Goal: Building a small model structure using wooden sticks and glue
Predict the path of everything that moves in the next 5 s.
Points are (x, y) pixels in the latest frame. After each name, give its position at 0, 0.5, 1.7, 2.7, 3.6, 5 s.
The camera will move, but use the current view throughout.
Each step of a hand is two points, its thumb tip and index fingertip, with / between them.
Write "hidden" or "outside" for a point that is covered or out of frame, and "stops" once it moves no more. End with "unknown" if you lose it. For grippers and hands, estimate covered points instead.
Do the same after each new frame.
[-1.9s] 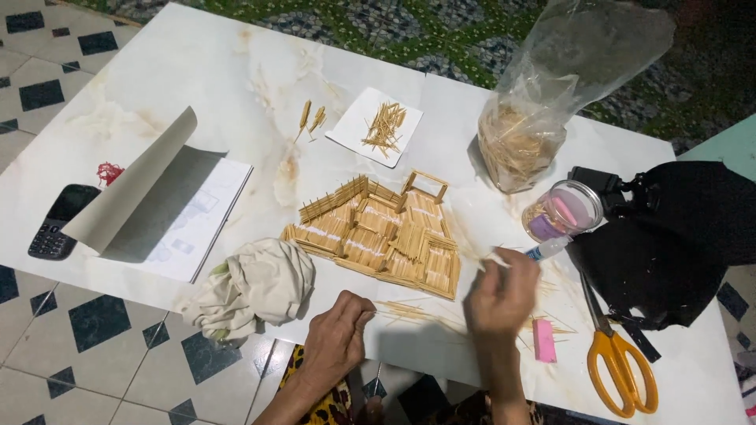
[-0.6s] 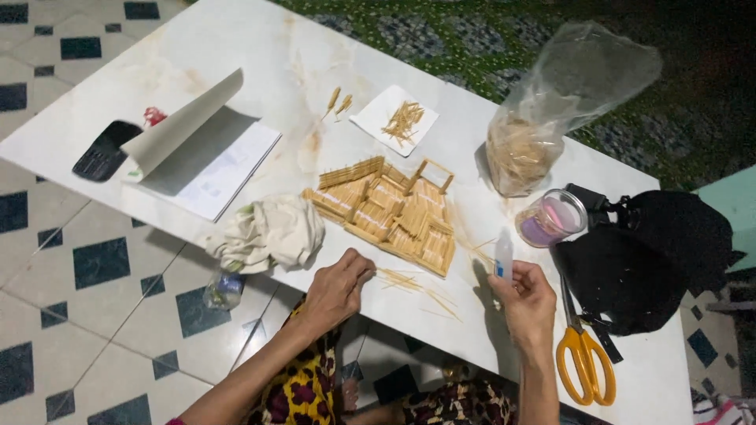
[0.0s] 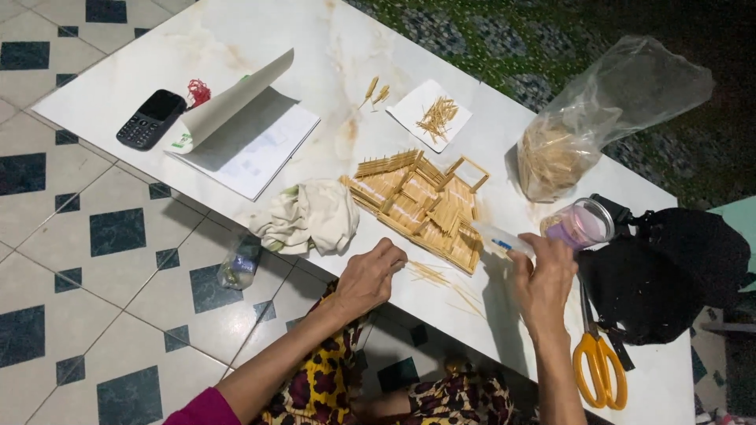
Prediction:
small glue bottle with blue label: (504, 240) (493, 226) (489, 231) (489, 232) (489, 229) (519, 239)
right hand: (509, 249)/(519, 238) (507, 233)/(511, 226) (505, 237)/(506, 228) (507, 239)/(508, 231) (506, 237)/(507, 228) (532, 248)/(534, 243)

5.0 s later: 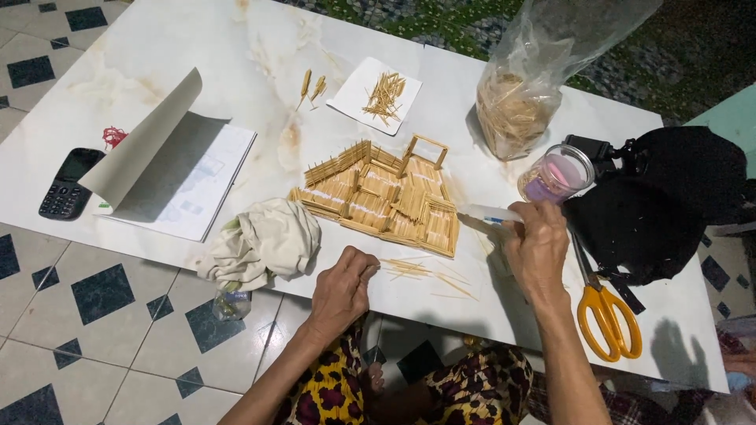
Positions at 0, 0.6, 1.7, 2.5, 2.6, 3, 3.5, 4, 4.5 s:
small glue bottle with blue label: (491, 214) (494, 229) (543, 290) (539, 212) (532, 211) stops
left hand: (363, 269)/(378, 266) (365, 269)/(377, 267) (368, 278)/(372, 275) (367, 274)/(371, 271) (367, 272)/(372, 270) (365, 271)/(373, 264) (364, 274)/(374, 267) (369, 267)/(374, 268) (430, 298)/(425, 290)
right hand: (508, 220)/(509, 214) (512, 237)/(511, 230) (532, 309)/(522, 284) (522, 226)/(530, 223) (517, 224)/(525, 223) (509, 222)/(521, 219) (509, 225)/(524, 220) (539, 249)/(554, 232) (437, 327)/(437, 315)

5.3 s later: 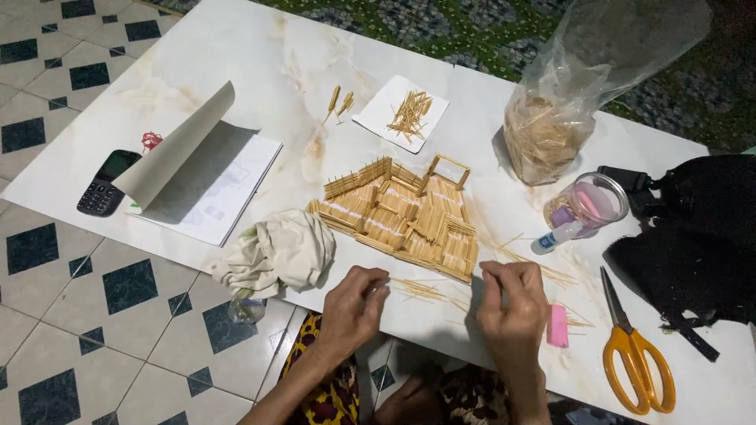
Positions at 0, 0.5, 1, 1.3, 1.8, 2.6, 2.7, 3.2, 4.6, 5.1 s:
thin wooden stick: (475, 276) (455, 248) (449, 247) (448, 247) (457, 245) (452, 245) (452, 245) (452, 246) (472, 242) (457, 229)
left hand: (386, 289)/(388, 277) (386, 286)/(389, 278) (387, 285)/(389, 277) (387, 286)/(390, 278) (386, 288)/(390, 279) (387, 287)/(389, 279) (387, 287)/(390, 279) (386, 287)/(389, 280) (403, 290)/(405, 273) (399, 287)/(401, 267)
right hand: (487, 280)/(480, 268) (467, 256)/(463, 246) (462, 250)/(458, 242) (459, 250)/(456, 245) (473, 253)/(465, 244) (468, 252)/(460, 243) (467, 252)/(459, 244) (466, 253)/(460, 244) (485, 251)/(481, 243) (469, 235)/(465, 231)

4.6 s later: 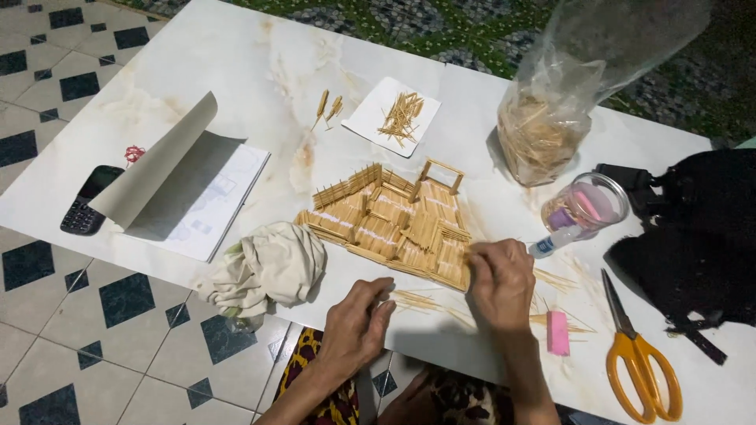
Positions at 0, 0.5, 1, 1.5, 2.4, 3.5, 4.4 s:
thin wooden stick: (461, 249) (446, 235) (445, 234) (445, 237) (441, 233) hidden hidden
right hand: (475, 258)/(470, 250) (459, 241)/(455, 238) (458, 241)/(454, 237) (456, 242)/(453, 239) (451, 239)/(448, 234) (455, 241)/(455, 235) (457, 237)/(455, 230)

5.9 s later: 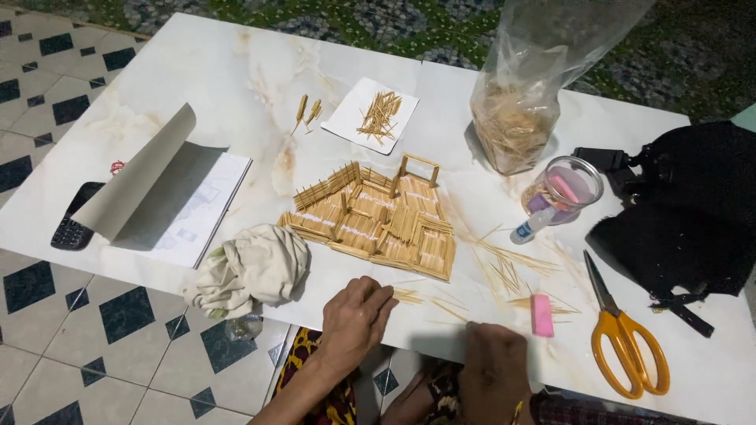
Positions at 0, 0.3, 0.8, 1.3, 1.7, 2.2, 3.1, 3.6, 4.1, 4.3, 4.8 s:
thin wooden stick: hidden hidden hidden (416, 315) (431, 300) (434, 238) (425, 229) hidden hidden hidden hidden
thin wooden stick: hidden hidden hidden hidden hidden hidden hidden hidden (412, 285) (415, 288) (443, 239)
left hand: (391, 301)/(391, 292) (390, 300)/(387, 297) (407, 311)/(404, 311) (404, 312)/(401, 313) (380, 300)/(379, 302) (367, 291)/(365, 295) (368, 288)/(367, 291) (374, 289)/(373, 296) (396, 294)/(393, 299) (389, 290)/(392, 296) (370, 287)/(372, 291)
right hand: (470, 336)/(473, 335) (464, 359)/(466, 348) (454, 327)/(449, 299) (425, 321)/(421, 314) (447, 296)/(442, 303) (444, 244)/(441, 241) (436, 236)/(432, 231) (447, 285)/(445, 276) (427, 297)/(423, 289) (441, 287)/(431, 292) (464, 247)/(451, 240)

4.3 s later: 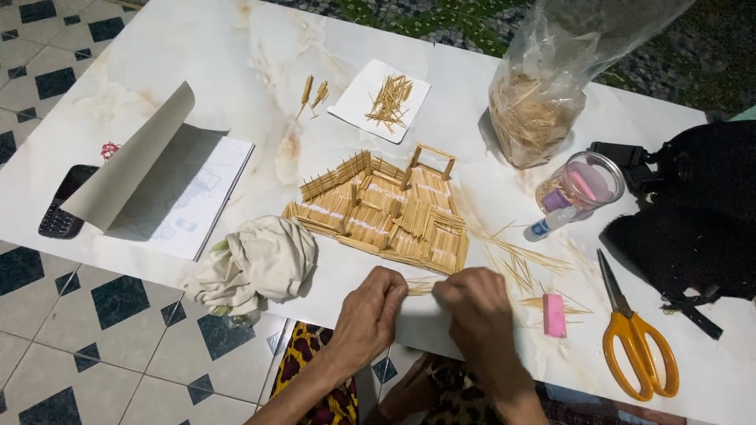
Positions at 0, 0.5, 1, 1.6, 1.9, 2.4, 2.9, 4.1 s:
thin wooden stick: (425, 287) (455, 235) (457, 232) (458, 233) (474, 237) (498, 242) (460, 240) (448, 225)
left hand: (397, 289)/(400, 295) (377, 285)/(379, 288) (377, 284)/(379, 287) (378, 284)/(379, 288) (408, 268)/(411, 268) (503, 297)/(483, 303) (416, 310)/(423, 311) (415, 302)/(423, 302)
right hand: (452, 287)/(442, 292) (476, 245)/(463, 237) (480, 244)/(466, 229) (479, 244)/(469, 230) (494, 247)/(489, 234) (508, 264)/(504, 253) (476, 250)/(471, 243) (461, 232)/(458, 226)

